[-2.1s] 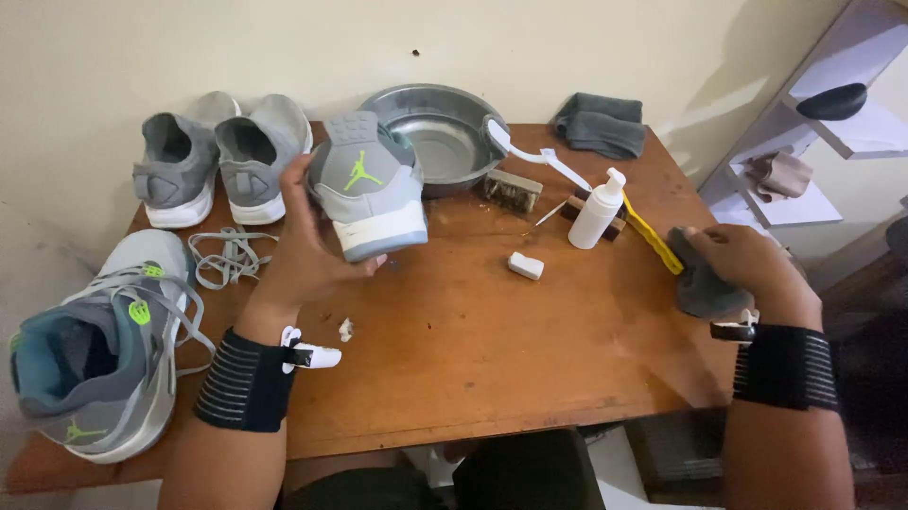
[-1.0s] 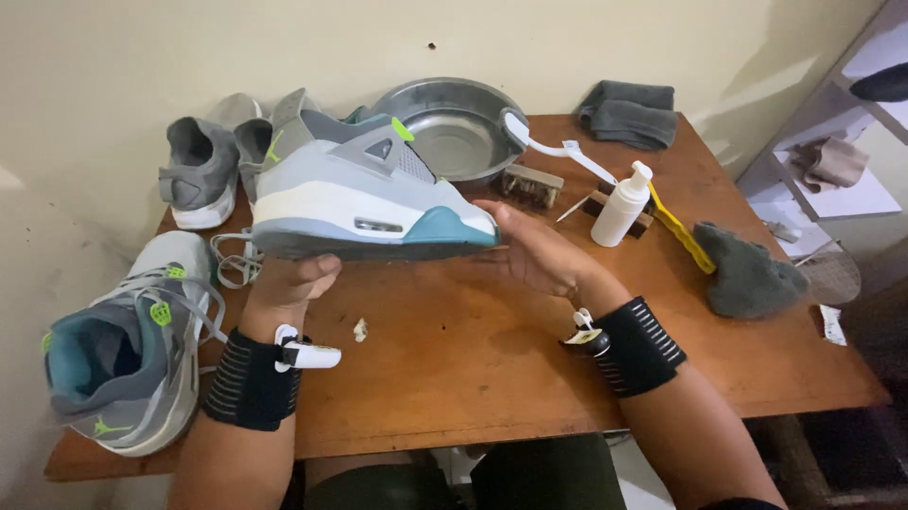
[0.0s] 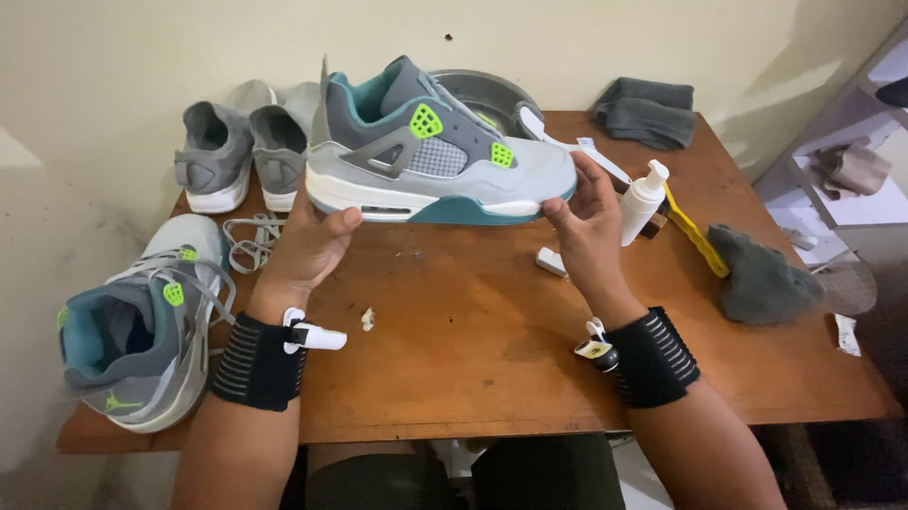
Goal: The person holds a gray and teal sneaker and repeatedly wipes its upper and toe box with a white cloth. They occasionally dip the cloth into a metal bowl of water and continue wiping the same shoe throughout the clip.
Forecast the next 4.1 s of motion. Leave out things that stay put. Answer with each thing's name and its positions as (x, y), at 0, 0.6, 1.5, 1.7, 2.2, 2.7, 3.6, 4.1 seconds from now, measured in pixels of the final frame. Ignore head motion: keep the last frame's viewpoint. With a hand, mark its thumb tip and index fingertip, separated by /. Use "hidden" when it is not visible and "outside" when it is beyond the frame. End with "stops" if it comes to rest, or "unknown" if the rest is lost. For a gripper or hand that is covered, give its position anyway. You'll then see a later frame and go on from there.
gray and teal unlaced sneaker: (433, 159) (449, 168) (453, 172) (456, 170) (466, 163) (474, 173) (425, 223) (427, 228)
left hand: (368, 210)/(337, 134) (387, 225)/(355, 145) (390, 248)/(348, 146) (401, 247)/(362, 148) (406, 227)/(372, 140) (410, 246)/(363, 154) (384, 208)/(370, 196) (398, 230)/(375, 197)
right hand: (547, 200)/(578, 150) (534, 207)/(593, 149) (569, 195)/(587, 147) (568, 191)/(586, 146) (558, 194)/(604, 134) (542, 218)/(609, 136) (485, 275)/(513, 213) (552, 270)/(552, 250)

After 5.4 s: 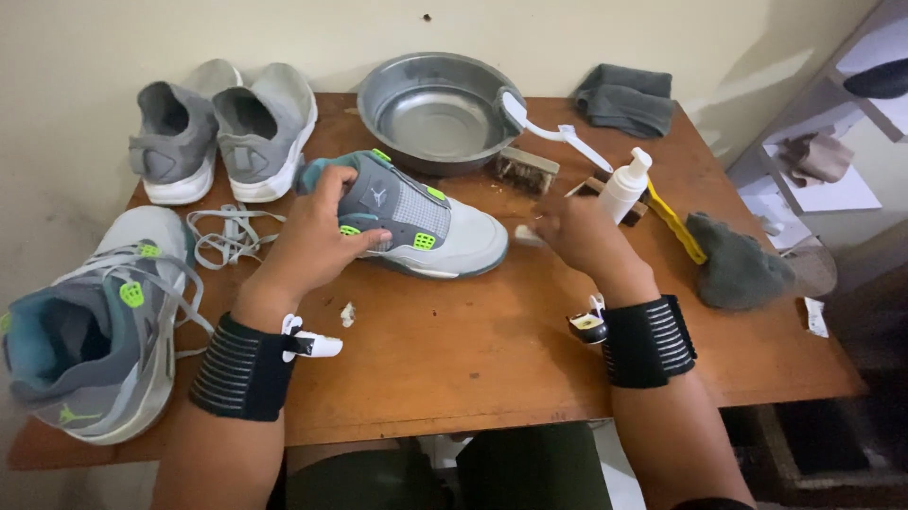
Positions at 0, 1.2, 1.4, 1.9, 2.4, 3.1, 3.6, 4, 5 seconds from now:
small white wiping pad: (526, 235) hidden hidden hidden hidden (528, 246) (528, 246) (521, 231) (488, 244)
white foam pump bottle: (623, 190) (492, 233) (488, 234) (504, 209) (501, 219) (608, 203) stops
left hand: (385, 235)/(354, 181) (387, 235)/(353, 194) (387, 233)/(353, 194) (385, 232)/(354, 192) (386, 233)/(353, 194) (390, 235)/(353, 192) (389, 235)/(354, 190) (388, 236)/(357, 193) (399, 248)/(370, 207)
right hand: (541, 226)/(545, 221) (481, 249)/(467, 200) (477, 247)/(464, 197) (497, 231)/(500, 171) (494, 240)/(490, 196) (598, 199)/(624, 158) (584, 186)/(585, 181) (534, 245)/(530, 227) (504, 245)/(489, 242)

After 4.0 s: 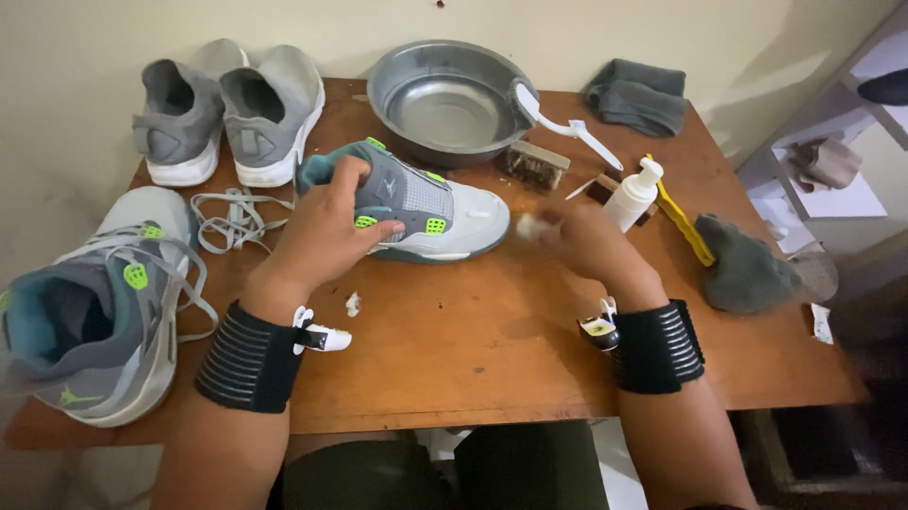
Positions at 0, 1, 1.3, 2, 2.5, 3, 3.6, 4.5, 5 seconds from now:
gray and teal unlaced sneaker: (406, 210) (421, 226) stops
small white wiping pad: (529, 227) (497, 238) (473, 245) (495, 223) (483, 245) (475, 254) (473, 250) (503, 242) (511, 242)
left hand: (396, 227)/(366, 182) (408, 239)/(379, 196) stops
right hand: (542, 240)/(538, 223) (513, 240)/(498, 236) (485, 246)/(473, 248) (506, 224)/(495, 223) (493, 233)/(475, 242) (489, 248)/(474, 253) (489, 245)/(470, 250) (515, 248)/(500, 239) (527, 246)/(516, 245)

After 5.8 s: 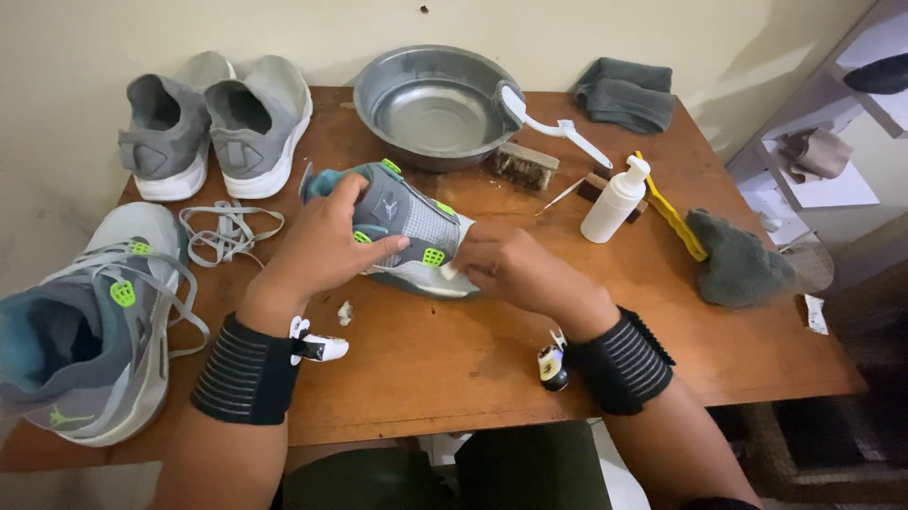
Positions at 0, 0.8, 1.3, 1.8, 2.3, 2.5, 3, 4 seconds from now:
small white wiping pad: (450, 271) (488, 232) (457, 279) (460, 285) (466, 262) (459, 274) (451, 284) (456, 290)
right hand: (465, 271)/(457, 272) (503, 228)/(492, 237) (468, 270)/(460, 278) (469, 269)/(454, 283) (475, 250)/(466, 264) (473, 261)/(460, 271) (461, 276)/(449, 284) (463, 276)/(455, 288)

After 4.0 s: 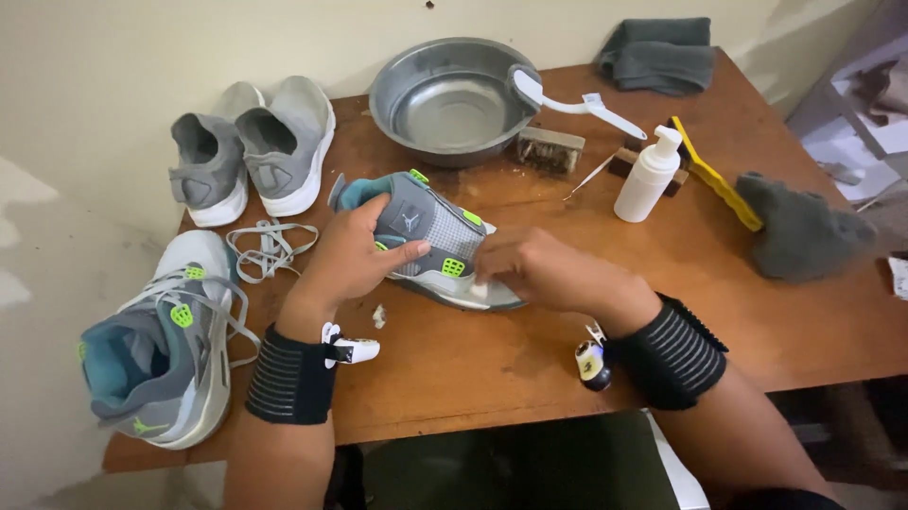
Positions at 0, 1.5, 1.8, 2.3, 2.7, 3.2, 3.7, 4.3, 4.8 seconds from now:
small white wiping pad: (478, 289) (517, 261) (490, 288) (493, 234) (492, 230) (496, 233) (511, 276) (482, 277) (469, 282)
right hand: (484, 274)/(477, 287) (529, 249)/(512, 257) (492, 275)/(485, 284) (505, 238)/(502, 234) (505, 229)/(503, 228) (516, 235)/(500, 227) (512, 266)/(496, 269) (491, 272)/(478, 269) (479, 277)/(467, 278)

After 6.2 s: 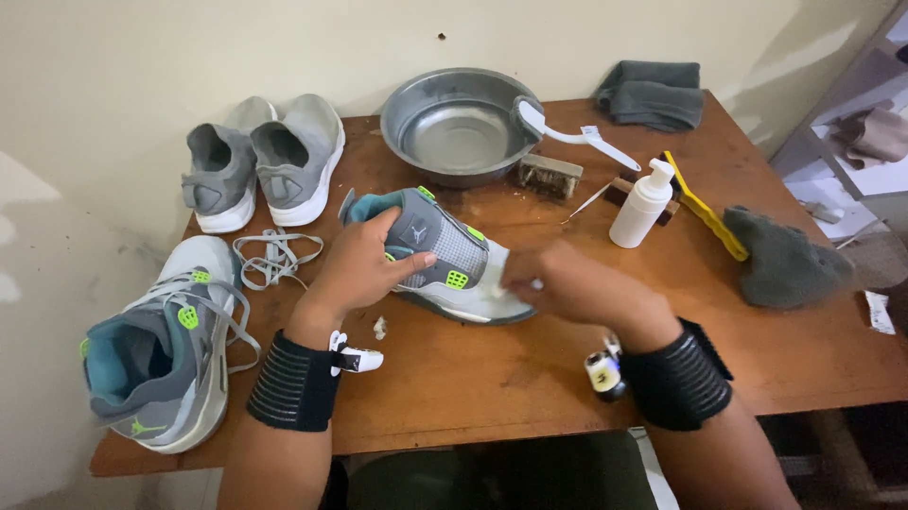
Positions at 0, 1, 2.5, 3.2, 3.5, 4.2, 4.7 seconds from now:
small white wiping pad: (498, 290) (488, 284) (488, 294) (492, 297) (508, 271) (481, 304) (498, 301)
right hand: (513, 293)/(505, 294) (502, 270)/(485, 279) (501, 289)/(486, 294) (501, 286)/(485, 294) (520, 261)/(502, 268) (492, 296)/(480, 302) (509, 292)/(498, 301)

